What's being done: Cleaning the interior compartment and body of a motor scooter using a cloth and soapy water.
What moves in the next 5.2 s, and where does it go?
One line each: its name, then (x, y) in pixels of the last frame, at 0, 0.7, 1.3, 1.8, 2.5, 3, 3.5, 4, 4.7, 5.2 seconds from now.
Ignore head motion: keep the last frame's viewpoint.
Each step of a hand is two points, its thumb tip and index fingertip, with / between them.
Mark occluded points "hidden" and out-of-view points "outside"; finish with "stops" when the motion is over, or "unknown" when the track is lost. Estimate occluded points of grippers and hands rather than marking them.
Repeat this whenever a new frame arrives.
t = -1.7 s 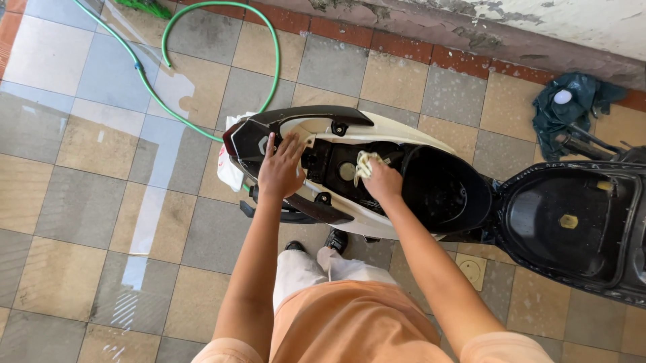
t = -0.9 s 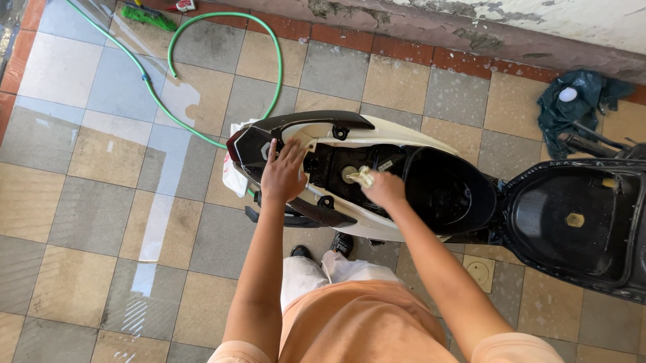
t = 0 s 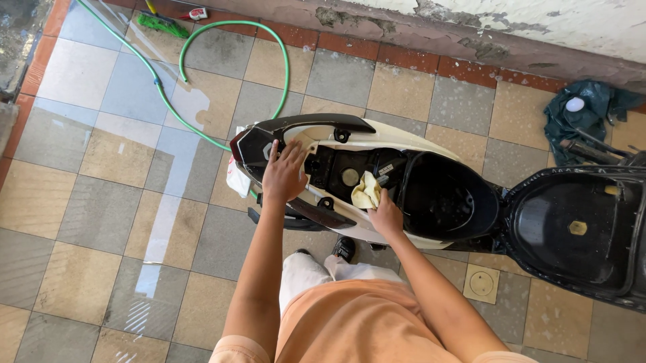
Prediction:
pale yellow cloth: (366, 192) (389, 188) (393, 182) (396, 135) (407, 135) (303, 129) (366, 124) (306, 128) (321, 140) (274, 133)
left hand: (302, 172)/(304, 148) (301, 172)/(303, 149) (302, 175)/(301, 148) (302, 175)/(299, 151) (303, 173)/(301, 152) (290, 174)/(271, 146) (279, 172)/(263, 150) (278, 174)/(266, 150) (280, 176)/(263, 153) (266, 154)/(257, 134)
right hand: (369, 206)/(380, 194) (387, 203)/(397, 191) (398, 184)/(408, 179) (400, 151)/(397, 136) (411, 135)/(415, 134) (297, 148)/(308, 136) (364, 120)/(374, 115) (307, 140)/(311, 120) (334, 132)/(334, 119) (279, 138)/(280, 132)

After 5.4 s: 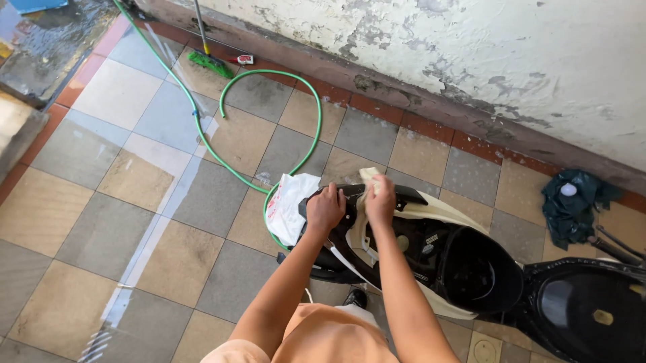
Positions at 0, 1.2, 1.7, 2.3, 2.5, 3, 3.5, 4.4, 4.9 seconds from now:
pale yellow cloth: (369, 176) (408, 182) (358, 190) (412, 209) (388, 195) (367, 206) (364, 197) (340, 193) (339, 201)
left hand: (341, 192)/(333, 188) (337, 190)/(332, 198) (339, 190)/(333, 198) (343, 191)/(333, 197) (343, 191)/(334, 198) (338, 188)/(332, 197) (338, 191)/(336, 195) (326, 194)/(333, 195) (329, 194)/(335, 192)
right hand: (371, 184)/(376, 177) (408, 180)/(413, 177) (355, 200)/(362, 188) (420, 203)/(424, 196) (381, 204)/(387, 193) (372, 198)/(378, 202) (358, 195)/(363, 202) (340, 190)/(348, 197) (333, 200)/(340, 202)

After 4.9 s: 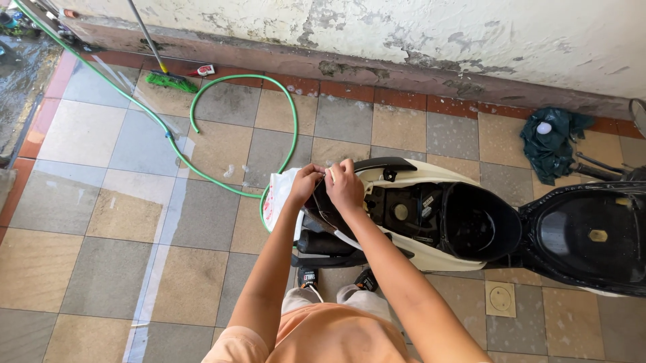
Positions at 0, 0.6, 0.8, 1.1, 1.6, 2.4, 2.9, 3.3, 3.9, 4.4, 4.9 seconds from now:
pale yellow cloth: (330, 173) (323, 194) (323, 193) (338, 214) (359, 223) (408, 235) (340, 185) (366, 212) (402, 239) (413, 239) (400, 250)
left hand: (319, 173)/(324, 171) (316, 180)/(316, 186) (314, 180)/(316, 183) (337, 181)/(334, 164) (340, 189)/(340, 168) (336, 185)/(336, 159) (328, 179)/(324, 152) (342, 188)/(344, 162) (354, 208)/(352, 181) (357, 211)/(355, 178) (380, 253)/(393, 215)
right hand: (325, 174)/(331, 175) (320, 198)/(324, 192) (321, 196)/(325, 192) (334, 220)/(338, 214) (356, 219)/(362, 217) (410, 230)/(419, 229) (338, 186)/(346, 181) (361, 211)/(369, 211) (400, 232)/(409, 237) (415, 235)/(424, 241) (399, 249)/(410, 249)

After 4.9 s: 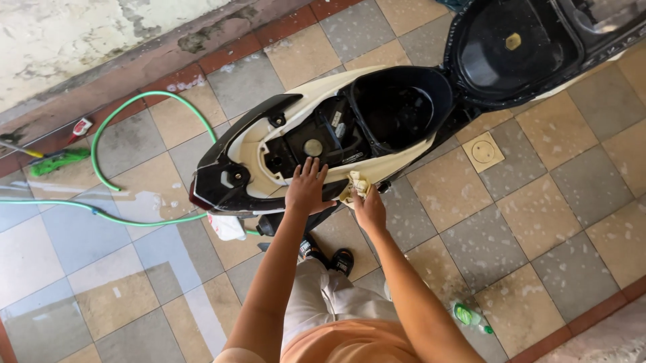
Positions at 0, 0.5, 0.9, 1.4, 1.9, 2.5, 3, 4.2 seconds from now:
pale yellow cloth: (355, 188) (393, 157) (373, 176) (382, 178) (388, 189) (425, 150) (396, 118) (403, 133)
left hand: (336, 204)/(325, 163) (336, 198)/(324, 161) (335, 197)/(324, 161) (340, 197)/(324, 163) (349, 191)/(333, 163) (354, 168)/(352, 154) (371, 137)/(366, 125) (379, 131)/(364, 124)
right hand: (352, 188)/(363, 181) (391, 155)/(402, 159) (371, 179)/(375, 174) (386, 176)/(383, 176) (395, 193)/(397, 195) (436, 150)/(440, 149) (415, 129)/(421, 125) (400, 136)/(403, 128)

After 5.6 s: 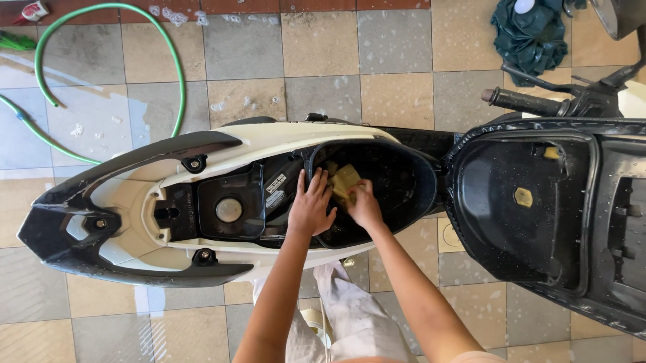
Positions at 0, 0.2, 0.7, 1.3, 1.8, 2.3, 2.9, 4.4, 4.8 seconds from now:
pale yellow cloth: (343, 183) (337, 185) (369, 164) (376, 206) (363, 221) (198, 264) outside hidden (102, 360)
left hand: (336, 211)/(326, 188) (336, 210)/(327, 186) (336, 210)/(325, 191) (337, 212)/(327, 190) (331, 226)/(337, 192) (211, 297)/(198, 260) outside outside outside
right hand: (347, 199)/(350, 190) (336, 203)/(340, 172) (384, 172)/(386, 163) (365, 211)/(368, 208) (364, 232)/(361, 217) (202, 310)/(193, 292) outside outside outside

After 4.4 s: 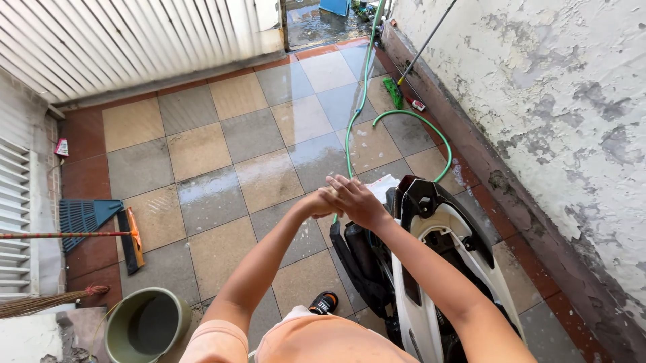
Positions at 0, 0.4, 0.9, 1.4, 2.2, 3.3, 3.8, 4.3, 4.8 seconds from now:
pale yellow cloth: hidden (343, 203) (349, 194) (408, 231) (455, 352) (404, 336) (444, 301) (364, 202) (318, 188)
left hand: (339, 214)/(333, 213) (337, 201)/(334, 201) (341, 173)/(335, 177) (398, 221)/(414, 218) (433, 310)/(447, 299) (436, 309)/(450, 301) (440, 320)/(454, 300) (364, 201)/(372, 196) (314, 203)/(316, 178)
right hand: (339, 198)/(328, 182) (342, 198)/(349, 196) (345, 195)/(350, 195) (399, 231)/(411, 223) (444, 360)/outside (403, 345)/(402, 342) (440, 307)/(436, 298) (395, 222)/(404, 189) (322, 199)/(330, 178)

